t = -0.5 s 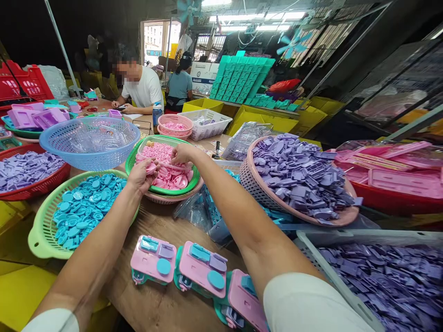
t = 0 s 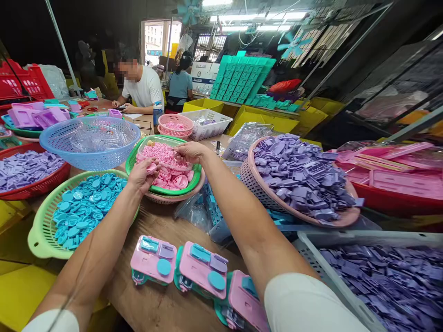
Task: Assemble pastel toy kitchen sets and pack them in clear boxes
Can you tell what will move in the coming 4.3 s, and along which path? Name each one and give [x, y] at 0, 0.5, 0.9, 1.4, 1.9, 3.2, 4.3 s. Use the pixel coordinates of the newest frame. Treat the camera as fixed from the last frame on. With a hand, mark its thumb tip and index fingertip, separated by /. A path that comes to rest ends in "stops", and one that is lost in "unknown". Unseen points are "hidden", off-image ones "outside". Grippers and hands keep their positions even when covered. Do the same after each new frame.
left hand: [154, 161]/[155, 157] [155, 160]/[155, 158] [155, 160]/[156, 159] [153, 160]/[156, 158] [243, 302]/[251, 299] outside outside

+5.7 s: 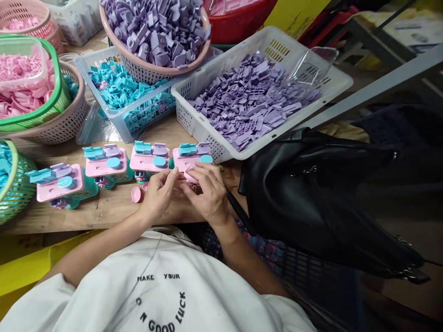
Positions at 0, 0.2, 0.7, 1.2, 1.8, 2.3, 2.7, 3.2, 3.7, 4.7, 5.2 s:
pink oval toy sink: [184, 177] [191, 165] [185, 164] [190, 162] stops
pink oval toy sink: hidden hidden hidden [152, 201] [152, 201] [163, 194] [164, 197] [172, 200] [165, 196] [145, 185] [139, 163]
tiny pink toy faucet: hidden hidden hidden hidden hidden hidden [195, 203] [185, 202] [173, 203] hidden hidden
left hand: [182, 169]/[184, 181] [186, 168]/[185, 168] [168, 164]/[174, 163] [132, 195]/[139, 191] [149, 192]/[144, 189] [163, 192]/[158, 196] [166, 198]/[164, 204] [169, 200]/[169, 206] [169, 206]/[171, 205] [148, 182]/[149, 192] [124, 190]/[132, 183]
right hand: [181, 184]/[181, 174] [186, 171]/[184, 166] [184, 167]/[182, 163] [186, 168]/[183, 164] [203, 183]/[198, 176] [204, 190]/[203, 192] [197, 198]/[194, 196] [187, 205]/[185, 205] [177, 205]/[174, 210] [150, 195]/[146, 186] [139, 168]/[143, 170]

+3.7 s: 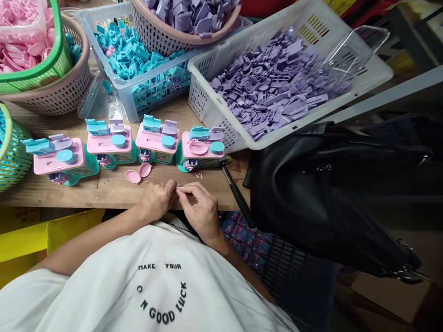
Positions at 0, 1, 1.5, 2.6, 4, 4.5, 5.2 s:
pink oval toy sink: [169, 179] [152, 165] [148, 142] stops
pink oval toy sink: [145, 170] hidden hidden [161, 177] [145, 181] stops
tiny pink toy faucet: hidden hidden hidden hidden [160, 182] [163, 190] [146, 179]
left hand: [171, 191]/[173, 190] [154, 163]/[154, 174] [128, 168]/[136, 162] [157, 179]/[167, 169] [146, 180]/[146, 179] [147, 180]/[148, 182] [144, 182]/[144, 184]
right hand: [181, 190]/[177, 194] [154, 176]/[151, 167] [145, 147]/[148, 150] [195, 179]/[193, 176] [161, 181]/[160, 180] [164, 188]/[165, 191] [148, 181]/[151, 184]

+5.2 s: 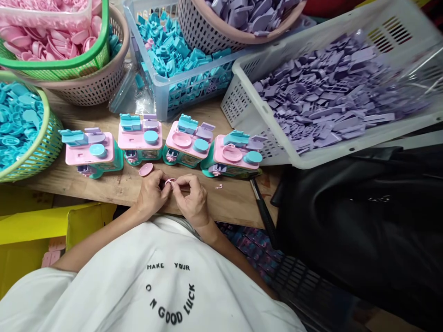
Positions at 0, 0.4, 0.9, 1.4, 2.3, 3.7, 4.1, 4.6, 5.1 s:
pink oval toy sink: [170, 184] [168, 183] [158, 178] [127, 141] stops
pink oval toy sink: [145, 169] [145, 169] [145, 169] [145, 169] [165, 173] [168, 183] [165, 185] [164, 184] [155, 182]
tiny pink toy faucet: [219, 186] [219, 186] [219, 186] [216, 186] [212, 185] [173, 177] [170, 179] [166, 181] hidden
left hand: [167, 182]/[168, 185] [166, 182]/[167, 186] [158, 170]/[156, 178] [128, 174]/[131, 163] [166, 174]/[168, 170] [172, 181]/[168, 187] [167, 183]/[164, 190] [164, 185]/[164, 187] [157, 183]/[157, 183]
right hand: [174, 183]/[177, 186] [172, 181]/[172, 185] [161, 183]/[154, 179] [129, 150]/[129, 153] [218, 186]/[214, 180] [177, 181]/[175, 182] [173, 183]/[170, 184] [169, 185]/[165, 187] [159, 182]/[155, 184]

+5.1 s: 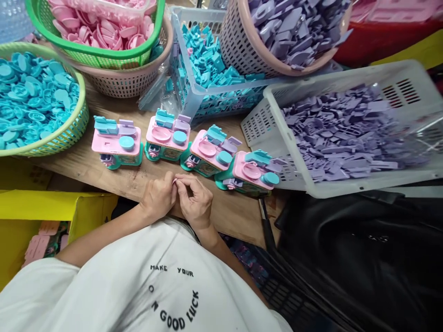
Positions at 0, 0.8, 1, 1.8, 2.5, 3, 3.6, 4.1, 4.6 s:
pink oval toy sink: [175, 183] [97, 149] [95, 149] [97, 145] [99, 141] stops
left hand: [174, 184]/[172, 184] [88, 143]/[98, 137] [96, 140]/[104, 135] [100, 145]/[99, 135] [90, 179]/[94, 174] unknown
right hand: [180, 183]/[175, 184] [105, 156]/[107, 159] [106, 157]/[105, 161] [108, 160]/[108, 162] [214, 209]/[206, 201] [228, 198]/[218, 190] outside [3, 33]/outside [21, 59]/outside

